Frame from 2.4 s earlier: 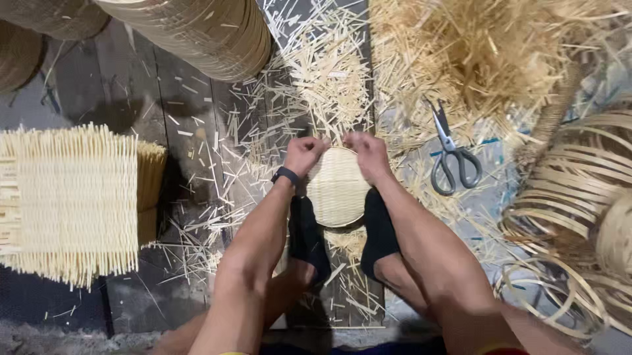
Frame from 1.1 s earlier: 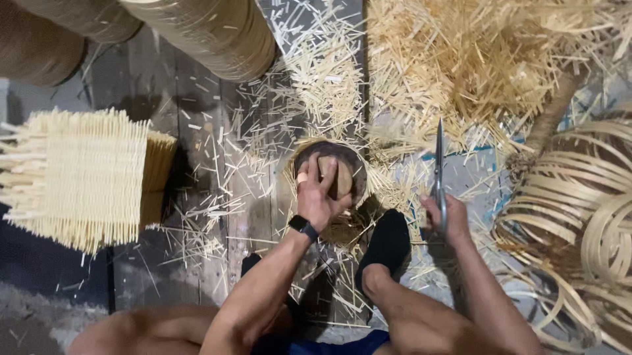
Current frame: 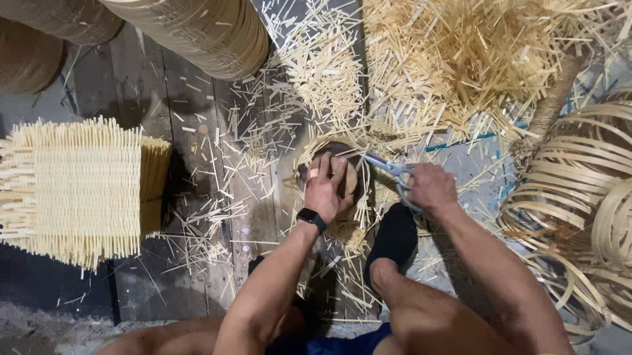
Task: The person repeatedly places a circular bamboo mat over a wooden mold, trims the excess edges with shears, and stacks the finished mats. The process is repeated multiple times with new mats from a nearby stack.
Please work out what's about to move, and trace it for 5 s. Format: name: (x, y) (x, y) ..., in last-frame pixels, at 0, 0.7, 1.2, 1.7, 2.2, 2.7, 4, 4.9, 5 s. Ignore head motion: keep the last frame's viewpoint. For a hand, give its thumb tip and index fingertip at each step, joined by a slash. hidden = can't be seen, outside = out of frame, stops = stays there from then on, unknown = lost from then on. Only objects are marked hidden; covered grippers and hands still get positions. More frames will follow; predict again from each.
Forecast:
metal shears with gray handles: (393, 172) (393, 165) (401, 166) (394, 166) (395, 171) (391, 160) (451, 148) stops
round wooden mold: (336, 176) (335, 180) (339, 176) (339, 178) (342, 179) (341, 175) (346, 182) (347, 190) (346, 191)
round woven bamboo mat with rim: (334, 177) (331, 180) (338, 177) (338, 178) (341, 179) (341, 175) (346, 182) (348, 190) (347, 191)
left hand: (350, 200)/(344, 161) (348, 206)/(359, 171) (351, 203)/(342, 160) (361, 194)/(317, 157) (344, 208)/(341, 154) (357, 199)/(334, 154) (337, 151)/(331, 142) (319, 189)/(313, 186) (317, 188)/(310, 186)
right hand: (405, 182)/(412, 171) (412, 175)/(413, 165) (406, 171)/(411, 162) (404, 172)/(421, 162) (405, 169)/(421, 160) (410, 169)/(419, 160) (384, 175)/(388, 167) (382, 192)/(384, 191) (382, 191)/(384, 191)

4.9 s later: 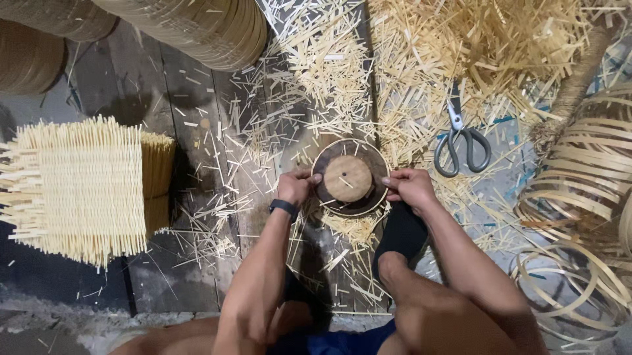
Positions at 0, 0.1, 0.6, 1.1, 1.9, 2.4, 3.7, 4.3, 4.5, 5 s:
round wooden mold: (349, 177) (347, 178) (347, 170) (358, 165) (442, 171) (356, 162) (344, 163) hidden hidden hidden
round woven bamboo mat with rim: (350, 177) (348, 178) (349, 170) (344, 157) (337, 157) outside hidden hidden hidden hidden
square woven bamboo mat: (85, 191) (85, 191) (85, 191) (85, 191) (85, 191) (85, 191) (69, 182) (326, 180) (331, 173) (340, 166)
left hand: (319, 177)/(314, 174) (318, 176)/(311, 174) (335, 191)/(337, 195) (323, 174)/(323, 156) (378, 167)/(356, 145) (248, 51)/(266, 22) (150, 179)/(127, 182) (339, 218)/(352, 199) (298, 178)/(305, 170) (305, 172)/(295, 171)
right hand: (384, 179)/(387, 178) (384, 178)/(387, 177) (372, 188)/(376, 195) (341, 186)/(372, 152) (464, 173)/(448, 159) (382, 174)/(370, 169) (377, 188)/(372, 193) (390, 163)/(381, 163) (375, 168)/(376, 159) (389, 164)/(398, 151)

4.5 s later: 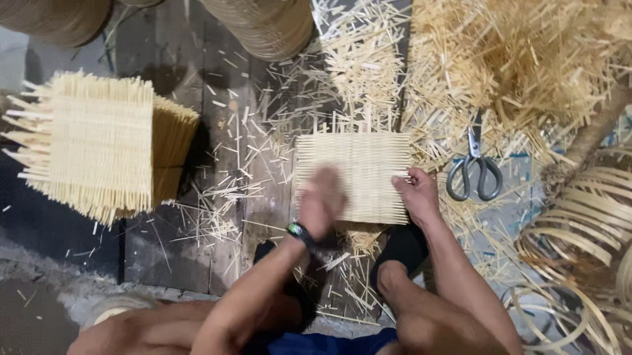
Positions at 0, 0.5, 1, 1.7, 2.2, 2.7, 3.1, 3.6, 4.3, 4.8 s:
thin bamboo hoop: hidden hidden outside (377, 201) (366, 202) (356, 186) (362, 192) (358, 179) (363, 167) (364, 168)
left hand: (320, 177)/(326, 171) (322, 173)/(312, 171) (308, 155)/(274, 134) (325, 127)/(339, 150) (314, 133)/(301, 158) (300, 124)/(288, 147) (317, 141)/(311, 162) (306, 137)/(314, 153) (323, 156)/(319, 151) (325, 160)/(320, 158)
right hand: (392, 180)/(394, 172) (408, 178)/(419, 167) outside (454, 248)/(437, 227) (406, 180)/(396, 164) (426, 154)/(420, 185) (415, 154)/(421, 184) (412, 167)/(404, 171) (406, 173)/(408, 166) (405, 170)/(408, 163)

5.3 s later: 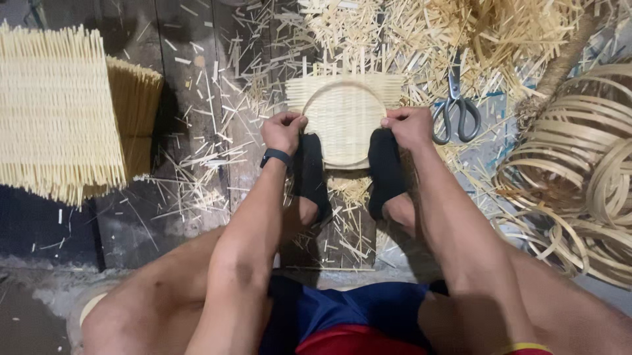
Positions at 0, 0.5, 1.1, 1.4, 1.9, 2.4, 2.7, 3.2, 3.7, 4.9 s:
metal shears with gray handles: (454, 104) (454, 104) (454, 104) (454, 104) (454, 104) (454, 104) (454, 104) (446, 109) (441, 127) (403, 127)
square woven bamboo mat: (345, 120) (356, 109) (360, 115) (349, 128) (342, 127) (335, 133) (344, 125) (350, 125) (341, 118) (350, 129)
thin bamboo hoop: (345, 124) (354, 112) (357, 116) (349, 123) (343, 125) (335, 132) (344, 125) hidden hidden hidden
left hand: (304, 118)/(300, 116) (346, 80)/(347, 73) (344, 79)/(343, 78) (342, 79)/(340, 80) (326, 74)/(316, 66) (304, 107)/(304, 116) (326, 96)/(311, 73) (330, 158)/(344, 140) (360, 131)/(334, 91) (363, 151)/(354, 107)
right hand: (386, 121)/(390, 115) (322, 161)/(324, 124) (326, 156)/(325, 128) (354, 89)/(353, 83) (341, 69)/(334, 70) (309, 94)/(324, 97) (389, 68)/(394, 58) (443, 135)/(458, 123) (432, 152)/(432, 149) (415, 134)/(422, 128)

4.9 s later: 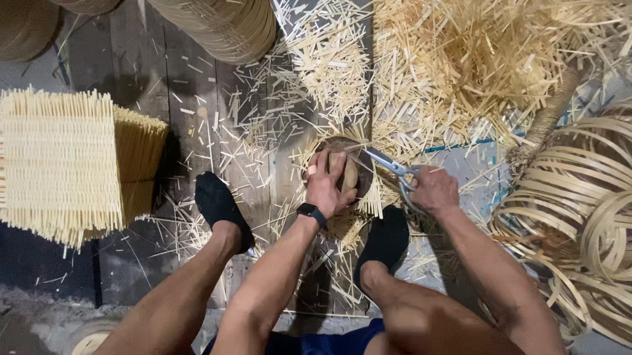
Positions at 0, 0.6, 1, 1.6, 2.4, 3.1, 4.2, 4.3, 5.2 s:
metal shears with gray handles: (397, 170) (389, 163) (389, 158) (399, 164) (399, 161) (398, 157) (449, 140) stops
round wooden mold: (339, 171) (340, 178) (341, 175) (336, 178) (337, 176) (337, 174) (336, 179) (338, 183) (347, 185)
left hand: (352, 197)/(343, 155) (336, 208)/(360, 167) (343, 198)/(335, 157) (355, 192)/(324, 154) (346, 200)/(339, 154) (354, 196)/(331, 152) (336, 148)/(325, 137) (340, 148)/(334, 143) (318, 174)/(310, 170)
right hand: (407, 180)/(415, 173) (408, 174)/(418, 168) (403, 171)/(414, 163) (400, 169)/(414, 158) (403, 168)/(415, 157) (406, 169)/(413, 167) (429, 165)/(452, 151) (405, 173)/(407, 159) (379, 191)/(377, 189)

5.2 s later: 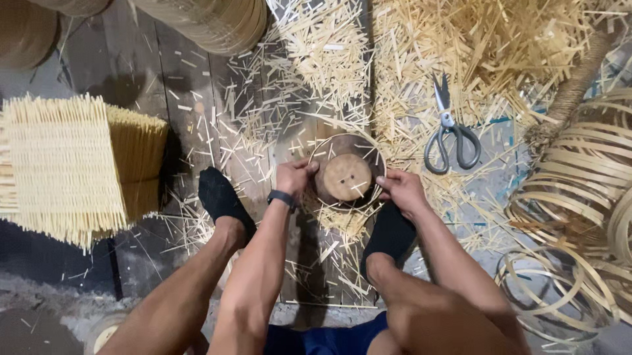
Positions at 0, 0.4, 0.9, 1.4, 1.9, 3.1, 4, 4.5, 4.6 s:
round wooden mold: (347, 174) (344, 167) (345, 173) (408, 161) (440, 167) (442, 163) hidden hidden hidden
square woven bamboo mat: (347, 172) (345, 168) (332, 159) (318, 158) (324, 134) hidden outside (191, 34) (166, 32)
thin bamboo hoop: (347, 172) (345, 168) (332, 159) (318, 158) (324, 134) hidden outside (191, 34) (166, 32)
tall stack of round bamboo trays: (207, 24) (207, 24) (207, 24) (207, 24) (207, 24) (207, 24) outside (171, 36) (149, 34)
left hand: (316, 165)/(309, 161) (318, 179)/(321, 178) (317, 177)/(316, 163) (279, 138)/(287, 139) (325, 185)/(336, 160) outside (204, 24)/(225, 23) (145, 58)/(160, 54) (123, 56)/(137, 50)
right hand: (379, 178)/(378, 176) (372, 185)/(371, 190) (360, 178)/(378, 158) (427, 158)/(426, 137) (421, 171)/(466, 143) (432, 158)/(479, 124) (258, 1)/(255, 22) (224, 71)/(223, 72) (200, 69)/(202, 70)

